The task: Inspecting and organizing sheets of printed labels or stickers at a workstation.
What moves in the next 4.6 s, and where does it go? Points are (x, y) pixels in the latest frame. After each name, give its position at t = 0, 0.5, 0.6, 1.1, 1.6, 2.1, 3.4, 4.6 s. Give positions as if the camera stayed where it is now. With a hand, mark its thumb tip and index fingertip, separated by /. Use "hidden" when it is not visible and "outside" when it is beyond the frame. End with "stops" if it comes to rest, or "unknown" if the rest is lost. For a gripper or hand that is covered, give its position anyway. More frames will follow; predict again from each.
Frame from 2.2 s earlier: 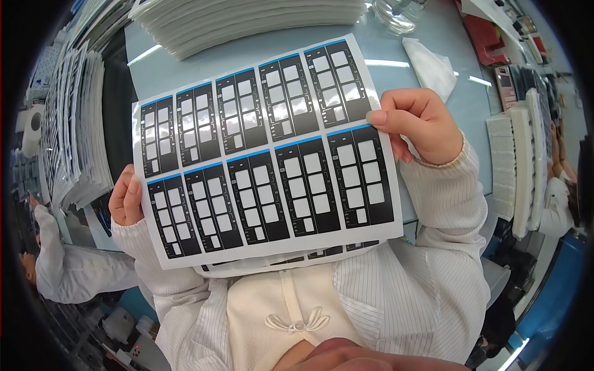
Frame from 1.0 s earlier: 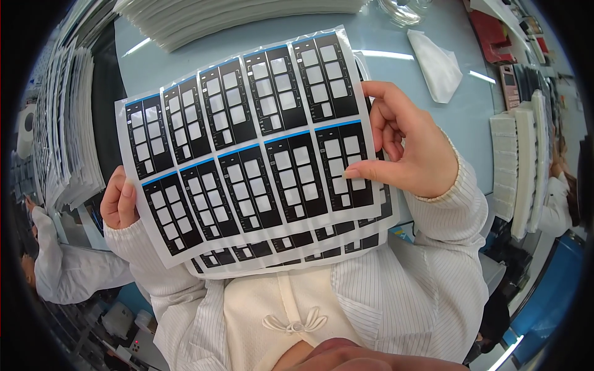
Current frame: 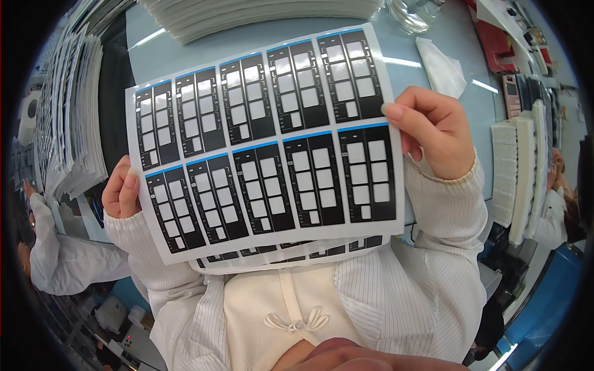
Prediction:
black label with blue stripe: (315, 181) (321, 184) (321, 182) (322, 183) (320, 186) (327, 190) (327, 185) (312, 181)
black label with blue stripe: (264, 189) (266, 192) (268, 191) (266, 192) (262, 193) (270, 197) (276, 194) (270, 187)
left hand: (130, 171)/(141, 183) (137, 166)/(147, 182) (138, 165)/(147, 181) (137, 166)/(148, 182) (132, 168)/(142, 181) (144, 170)/(151, 186) (149, 170)/(155, 187) (150, 164)/(157, 184)
right hand: (391, 109)/(391, 127) (401, 106)/(407, 127) (402, 104)/(405, 125) (405, 105)/(412, 125) (406, 108)/(409, 127) (409, 110)/(418, 130) (417, 102)/(421, 122) (403, 106)/(404, 118)

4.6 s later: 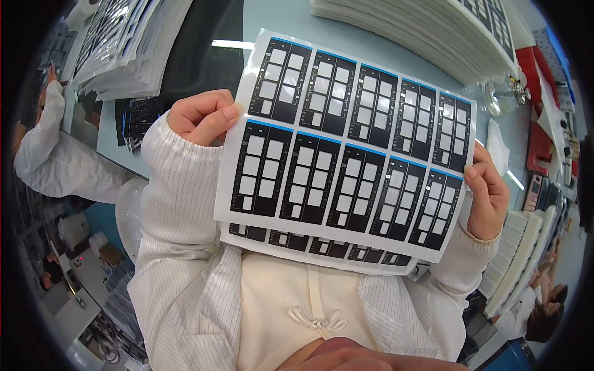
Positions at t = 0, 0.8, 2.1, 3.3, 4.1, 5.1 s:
glossy sheet of black labels: (357, 145) (362, 155) (346, 145) (344, 146) (357, 149) (363, 158)
black label with blue stripe: (397, 199) (402, 213) hidden hidden (395, 201) (398, 216)
black label with blue stripe: (356, 189) (354, 204) (356, 163) (352, 161) (356, 190) (352, 203)
left hand: (234, 107)/(227, 131) (219, 109)/(215, 132) (245, 118)/(231, 132) (245, 117)/(224, 133) (244, 115)/(231, 130) (223, 109)/(216, 134)
right hand: (470, 170)/(465, 180) (471, 179)/(471, 189) (331, 233)/(331, 162) (316, 226)/(320, 174) (475, 130)/(466, 129) (471, 169)/(466, 187)

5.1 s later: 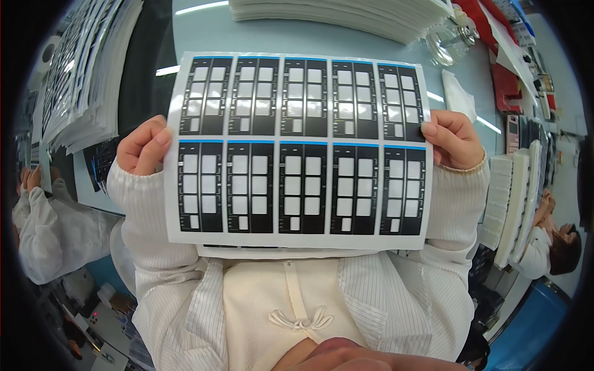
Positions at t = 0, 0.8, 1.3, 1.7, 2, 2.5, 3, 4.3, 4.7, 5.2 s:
glossy sheet of black labels: (302, 140) (296, 137) (307, 132) (305, 130) (300, 130) (301, 126) (336, 134) (324, 125) (302, 119) (306, 119)
black label with blue stripe: (355, 189) (343, 184) (358, 185) (354, 179) (341, 173) (339, 169) (344, 174) (357, 186) (85, 205) (116, 161)
black label with blue stripe: (303, 188) (291, 181) (300, 183) (300, 178) (295, 171) (292, 166) (308, 187) (308, 183) (308, 156) (311, 158)
left hand: (166, 131)/(166, 156) (147, 132)/(149, 151) (140, 126)/(152, 134) (147, 121)/(156, 138) (115, 123)/(125, 145) (81, 237)/(93, 209) (323, 208)/(342, 150) (310, 194)/(303, 199) (84, 225)/(81, 233) (112, 175)/(107, 186)
right hand: (428, 123)/(429, 142) (418, 127)/(422, 146) (434, 114)/(430, 132) (427, 114)/(424, 133) (411, 117)/(413, 139) (405, 116)/(409, 136) (403, 115)/(403, 133) (404, 116)/(409, 133) (408, 114)/(414, 131) (411, 116)/(416, 133)

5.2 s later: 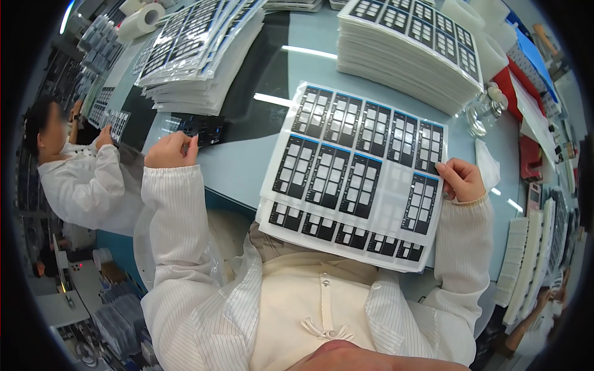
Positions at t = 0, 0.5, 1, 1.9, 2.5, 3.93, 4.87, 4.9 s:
glossy sheet of black labels: (364, 155) (363, 157) (366, 158) (366, 163) (367, 162) (361, 167) stops
black label with blue stripe: (360, 185) (354, 186) (358, 187) (361, 196) stops
left hand: (193, 139)/(184, 145) (237, 137)/(232, 144) (272, 140)/(259, 152) (262, 146)/(260, 154) (258, 143)/(254, 153) (270, 153)/(265, 159) stops
right hand: (440, 164)/(443, 179) (438, 164)/(439, 177) (440, 171)/(441, 183) (447, 168)/(448, 183) (451, 169)/(451, 181) (373, 233)/(370, 197) (373, 229)/(383, 225) (373, 229)/(383, 225)

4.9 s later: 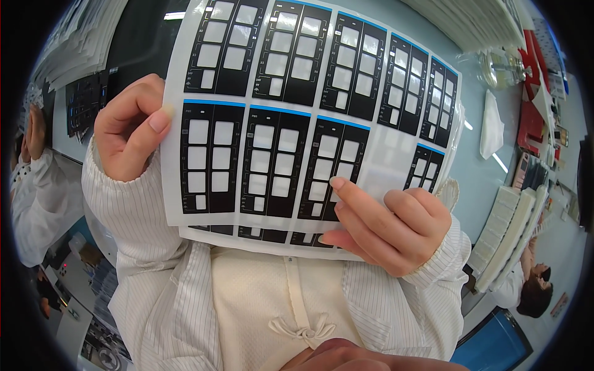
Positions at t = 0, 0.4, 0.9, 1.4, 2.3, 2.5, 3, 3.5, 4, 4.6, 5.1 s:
glossy sheet of black labels: (325, 112) (327, 114) (326, 113) (329, 112) (342, 112) (344, 112) (323, 95) (323, 97) (327, 100) (338, 117) (333, 123)
black label with blue stripe: (334, 167) (334, 169) (333, 168) (334, 169) (334, 167) (336, 169) (339, 173) (52, 136) (83, 98) hidden hidden
left hand: (162, 119)/(163, 127) (164, 120)/(163, 126) (163, 118)/(162, 127) (164, 116)/(159, 127) (301, 210)/(332, 143) (321, 215)/(332, 160) (306, 212)/(291, 200) (39, 163)/(37, 171) (86, 117)/(83, 117) (171, 107)/(161, 128) (154, 113)/(159, 140)
right hand: (345, 220)/(360, 214) (339, 228)/(362, 209) (339, 224)/(363, 210) (417, 182)/(440, 165) (462, 106)/(455, 89) (458, 112)/(453, 97) (453, 110)/(448, 93) (455, 114)/(452, 99) (455, 113)/(451, 98) (456, 150)/(453, 156) (471, 140)/(470, 158)

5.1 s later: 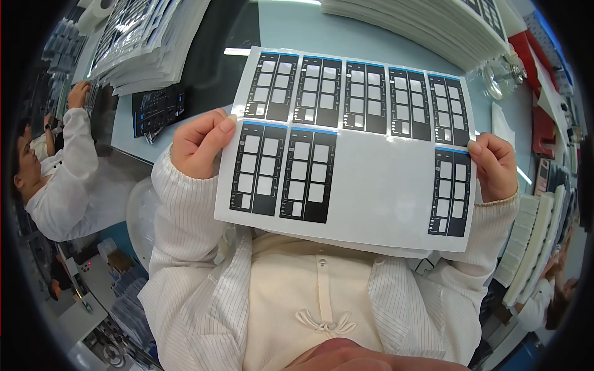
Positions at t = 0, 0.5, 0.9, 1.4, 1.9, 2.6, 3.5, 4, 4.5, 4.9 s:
glossy sheet of black labels: (357, 135) (354, 147) (357, 147) (224, 84) (222, 26) (243, 35) outside outside stops
glossy sheet of black labels: (362, 249) (362, 249) (362, 249) (362, 249) (362, 249) (362, 249) (362, 249) (362, 249) (385, 163) (376, 159)
left hand: (229, 123)/(229, 144) (234, 136)/(235, 149) (250, 130)/(259, 125) (132, 145)/(126, 108) (128, 52)/(131, 32) (181, 77)/(185, 67) (255, 9)/(268, 9) (245, 35)/(251, 44) (329, 94)/(324, 72) (304, 112)/(301, 63)
right hand: (472, 144)/(475, 161) (467, 148)/(476, 165) (466, 150)/(465, 160) (488, 154)/(483, 161) (478, 146)/(473, 153) (467, 147)/(464, 151) (466, 152)/(463, 153) (474, 143)/(473, 145) (467, 143)/(473, 124) (484, 145)/(487, 123)

